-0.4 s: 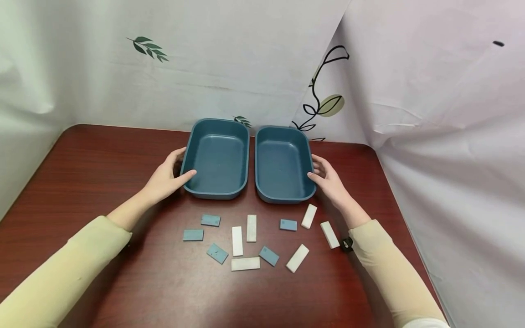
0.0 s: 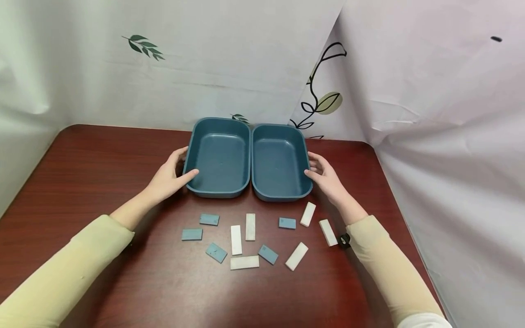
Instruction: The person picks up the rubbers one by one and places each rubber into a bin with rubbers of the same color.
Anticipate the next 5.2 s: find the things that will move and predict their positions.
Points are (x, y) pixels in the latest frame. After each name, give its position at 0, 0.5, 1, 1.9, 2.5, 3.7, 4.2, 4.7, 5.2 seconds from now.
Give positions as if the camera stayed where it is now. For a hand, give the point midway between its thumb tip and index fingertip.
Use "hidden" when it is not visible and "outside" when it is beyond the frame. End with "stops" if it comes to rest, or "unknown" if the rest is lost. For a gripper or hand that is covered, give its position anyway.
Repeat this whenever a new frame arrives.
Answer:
white rectangular rubber: (328, 232) (328, 232) (328, 232) (328, 232) (327, 232) (327, 233) (325, 228) (321, 204) (304, 183)
right hand: (305, 160) (304, 160) (308, 163) (321, 206) (323, 228) (321, 230) (321, 226) (314, 203) (298, 179)

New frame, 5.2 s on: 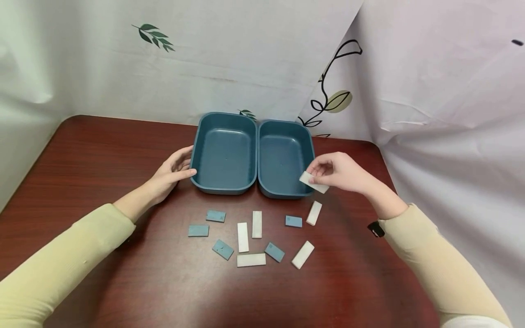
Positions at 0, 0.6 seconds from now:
white rectangular rubber: (314, 182) (287, 156)
right hand: (308, 178) (281, 150)

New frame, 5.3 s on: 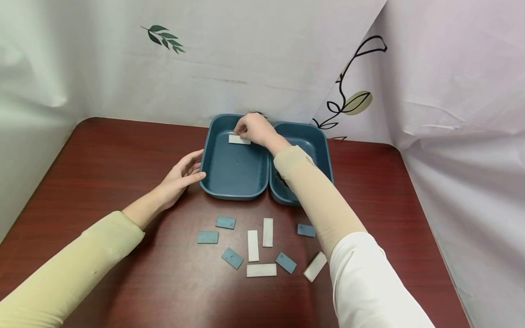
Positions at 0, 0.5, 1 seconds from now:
right hand: (232, 132) (232, 128) (241, 122)

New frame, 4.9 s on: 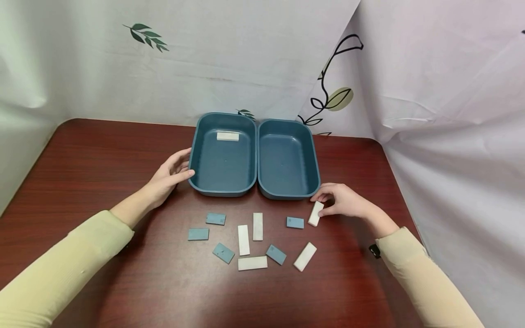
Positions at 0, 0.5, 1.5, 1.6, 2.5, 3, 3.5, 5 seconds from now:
white rectangular rubber: (316, 214) (317, 214) (322, 213) (322, 212) (310, 197) (293, 186) (276, 171) (239, 140)
right hand: (313, 210) (314, 213) (324, 214) (324, 213) (314, 197) (295, 187) (276, 170) (236, 137)

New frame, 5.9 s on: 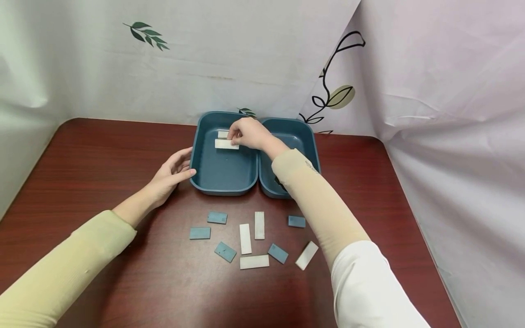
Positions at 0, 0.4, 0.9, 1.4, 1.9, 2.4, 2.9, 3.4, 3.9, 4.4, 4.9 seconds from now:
right hand: (224, 141) (224, 142) (224, 141) (225, 143) (225, 144) (226, 145) (225, 143) (225, 142) (224, 141) (224, 137) (233, 134)

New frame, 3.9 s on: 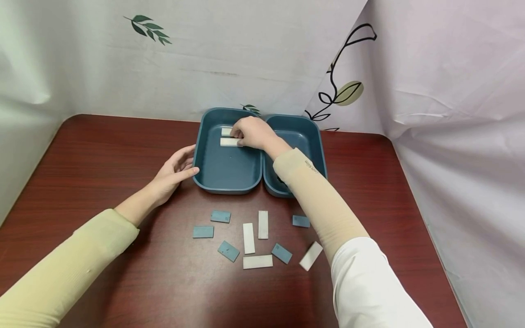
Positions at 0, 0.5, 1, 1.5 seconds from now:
right hand: (228, 138) (228, 135) (237, 131) (249, 147)

